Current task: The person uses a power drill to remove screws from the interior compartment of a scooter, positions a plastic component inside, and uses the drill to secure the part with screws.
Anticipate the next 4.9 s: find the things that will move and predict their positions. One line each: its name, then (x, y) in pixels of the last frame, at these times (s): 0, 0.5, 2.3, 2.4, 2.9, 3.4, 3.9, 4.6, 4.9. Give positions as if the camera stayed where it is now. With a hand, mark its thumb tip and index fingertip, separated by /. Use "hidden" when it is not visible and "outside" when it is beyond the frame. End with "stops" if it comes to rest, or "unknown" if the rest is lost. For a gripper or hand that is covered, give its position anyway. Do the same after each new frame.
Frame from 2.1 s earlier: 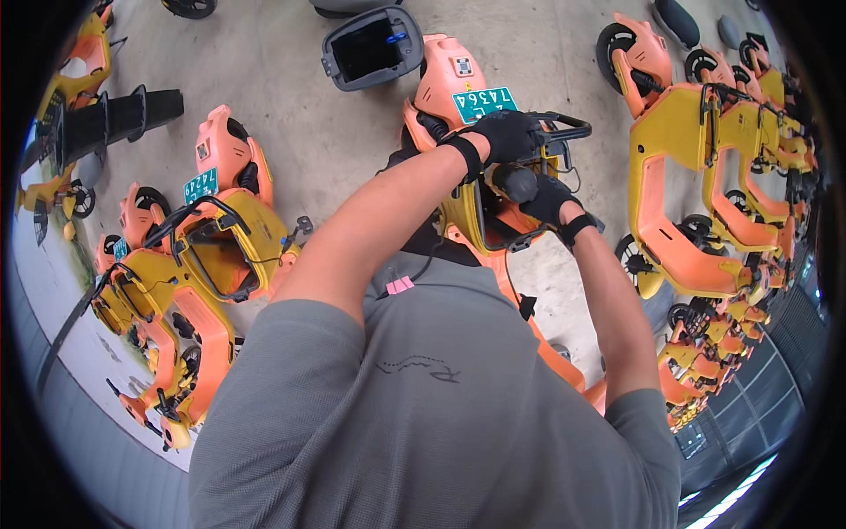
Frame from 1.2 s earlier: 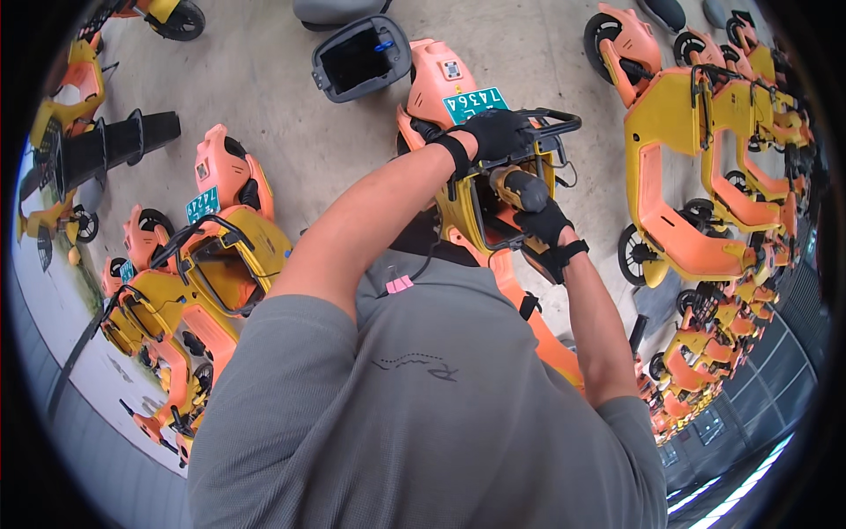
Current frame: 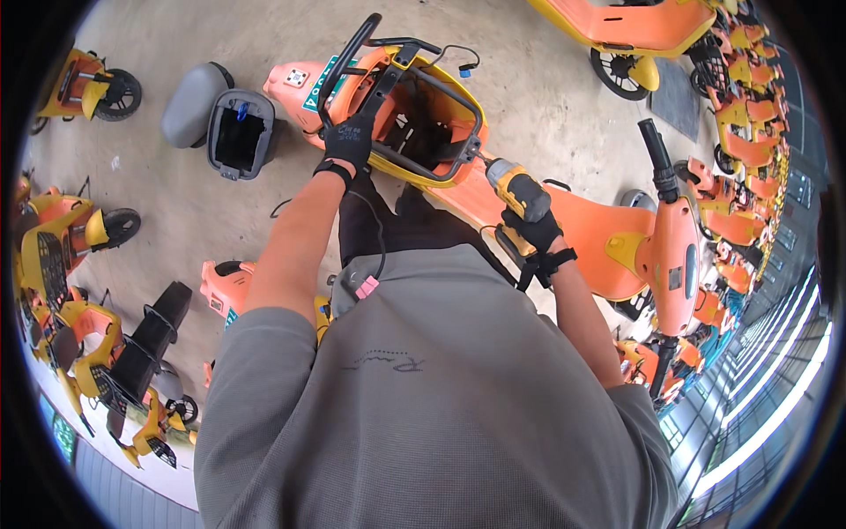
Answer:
yellow and black cordless drill: (520, 193) (523, 190) (404, 111) (399, 111) (392, 104) (409, 105) (432, 135) (511, 219) (514, 213)
left hand: (364, 129)/(372, 115) (323, 190)/(323, 184) (283, 242)/(287, 243) (283, 239)/(288, 242) unknown
right hand: (503, 217)/(508, 196) (506, 213)/(510, 201) (414, 144)/(412, 130) (414, 141)/(412, 127) (415, 124)/(396, 109) (424, 137)/(418, 125) (430, 165)/(424, 140) (493, 241)/(502, 225) (496, 236)/(499, 229)

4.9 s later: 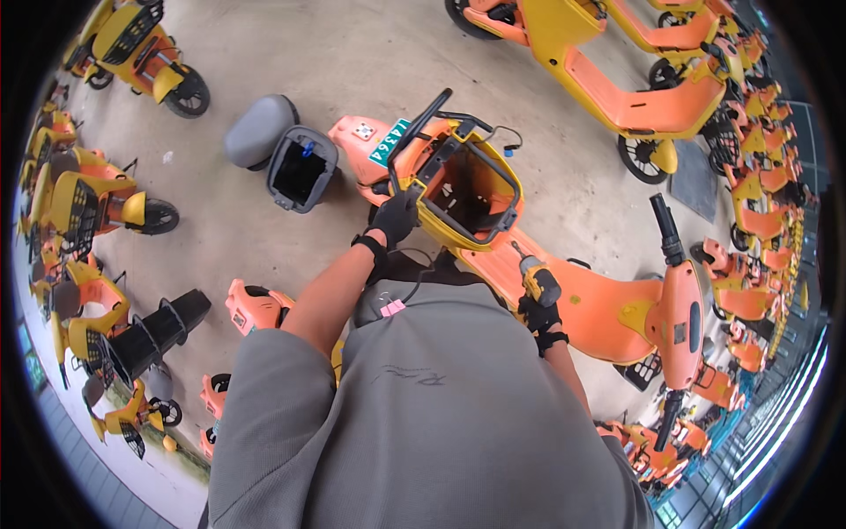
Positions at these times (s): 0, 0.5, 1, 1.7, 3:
yellow and black cordless drill: (539, 282) (538, 265) (536, 269) (534, 266) (602, 229)
left hand: (413, 206)/(409, 204) (295, 191)/(289, 191) (345, 259)/(343, 261) (353, 259)/(350, 259) (335, 306)/(334, 307)
right hand: (521, 302)/(524, 296) (519, 284)/(526, 281) (515, 288)/(520, 283) (517, 283)/(521, 277) (586, 222)/(586, 231)

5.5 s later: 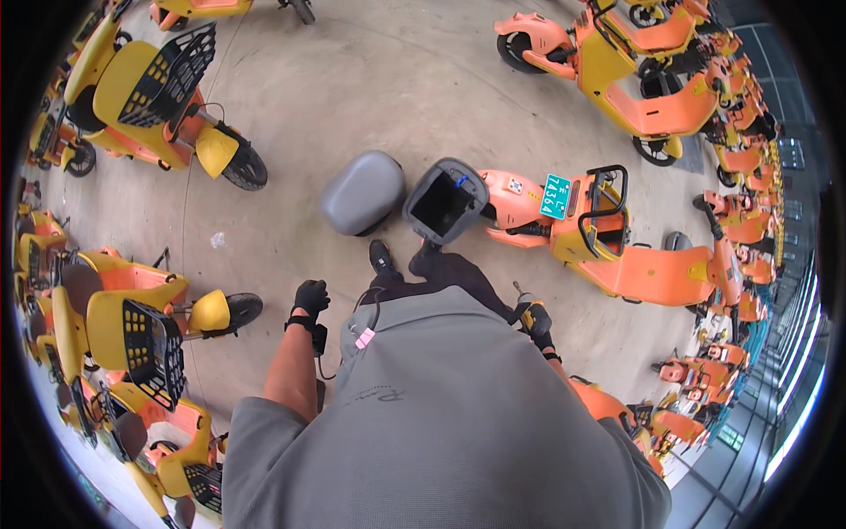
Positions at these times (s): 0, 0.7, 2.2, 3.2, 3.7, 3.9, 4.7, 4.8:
yellow and black cordless drill: (531, 315) (550, 256) (544, 291) (542, 240) (553, 189) (564, 173) stops
left hand: (323, 285)/(326, 286) (347, 232)/(347, 234) (333, 238)/(336, 241) (338, 250)/(335, 249) (345, 205)/(338, 203) (352, 154)/(347, 148) (405, 55)/(403, 60) (407, 56)/(403, 57)
right hand: (518, 317)/(522, 312) (533, 272)/(538, 269) (526, 297)/(530, 280) (525, 251)/(529, 236) (537, 200)/(542, 192) (548, 180)/(550, 182) (553, 170)/(551, 166) (555, 172)/(552, 168)

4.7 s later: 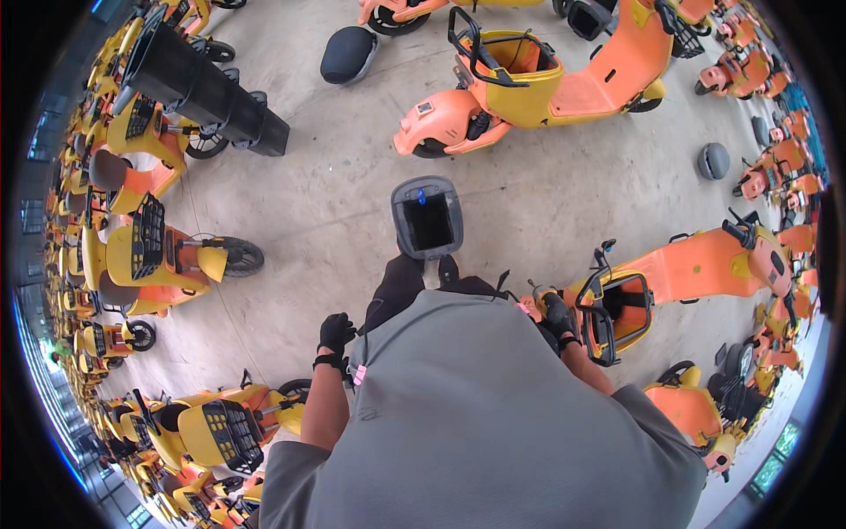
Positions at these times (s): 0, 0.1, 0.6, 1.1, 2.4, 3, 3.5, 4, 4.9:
yellow and black cordless drill: (549, 304) (550, 304) (540, 313) (528, 312) (600, 137) (604, 106) (596, 66) (588, 68) (579, 75)
left hand: (347, 319)/(349, 318) (349, 317)/(348, 317) (342, 267)/(344, 272) (333, 241)/(331, 241) (432, 264)/(426, 259) (495, 272)/(501, 276) (527, 271)/(522, 275) (553, 248)/(549, 252) (552, 207)/(551, 212)
right hand: (539, 303)/(536, 296) (542, 304)/(538, 297) (526, 326)/(533, 305) (520, 311)/(523, 302) (596, 151)/(596, 130) (599, 120)/(592, 96) (569, 69)/(565, 69) (588, 76)/(586, 80) (568, 62)/(570, 59)

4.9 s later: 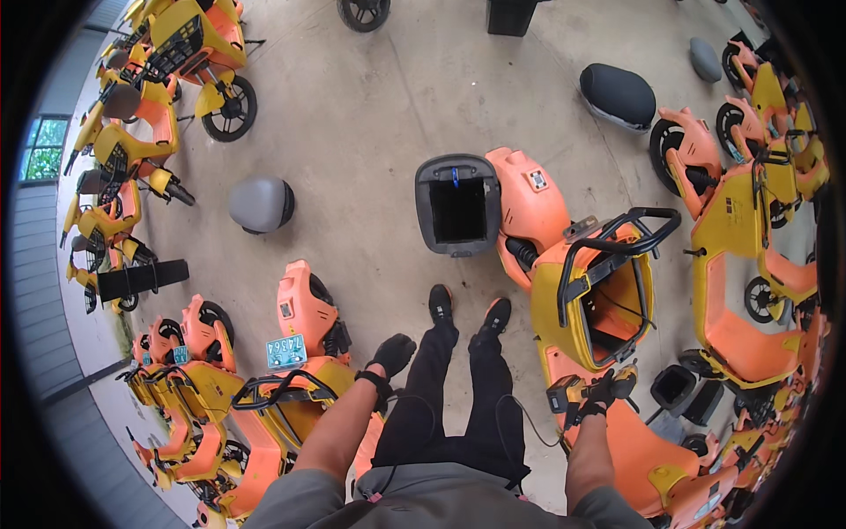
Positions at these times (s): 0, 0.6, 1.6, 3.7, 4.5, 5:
yellow and black cordless drill: (608, 390) (642, 406) (603, 421) (608, 367) (611, 403) (611, 395)
left hand: (430, 344)/(427, 342) (452, 306)/(446, 305) (478, 284)/(477, 283) (665, 203)/(637, 212) (658, 218)/(636, 210) (619, 200)/(641, 189)
right hand: (624, 378)/(629, 380) (628, 393)/(639, 380) (623, 422)/(636, 407) (598, 356)/(599, 360) (605, 388)/(613, 397) (598, 402)/(609, 393)

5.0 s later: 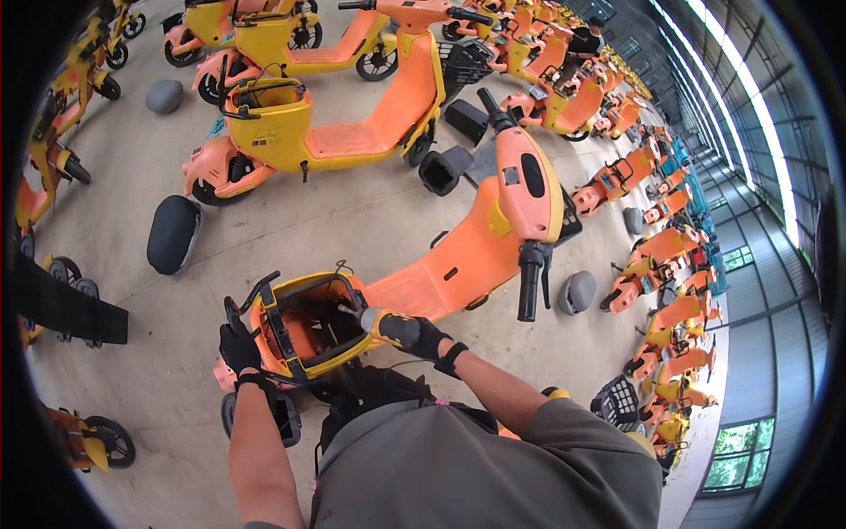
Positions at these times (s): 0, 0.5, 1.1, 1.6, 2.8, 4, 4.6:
yellow and black cordless drill: (391, 327) (376, 321) (345, 343) (332, 342) (304, 356) (295, 347) (288, 361)
left hand: (237, 330)/(227, 308) (241, 317)/(234, 306) (243, 320)/(233, 311) (241, 311)/(238, 322) (250, 331)/(242, 322) (252, 325)/(232, 300) (239, 343)/(222, 328)
right hand: (396, 340)/(390, 329) (389, 336)/(380, 327) (356, 351)/(344, 343) (347, 348)/(337, 340) (318, 358)/(318, 352) (298, 339)/(302, 333) (296, 356)/(297, 346)

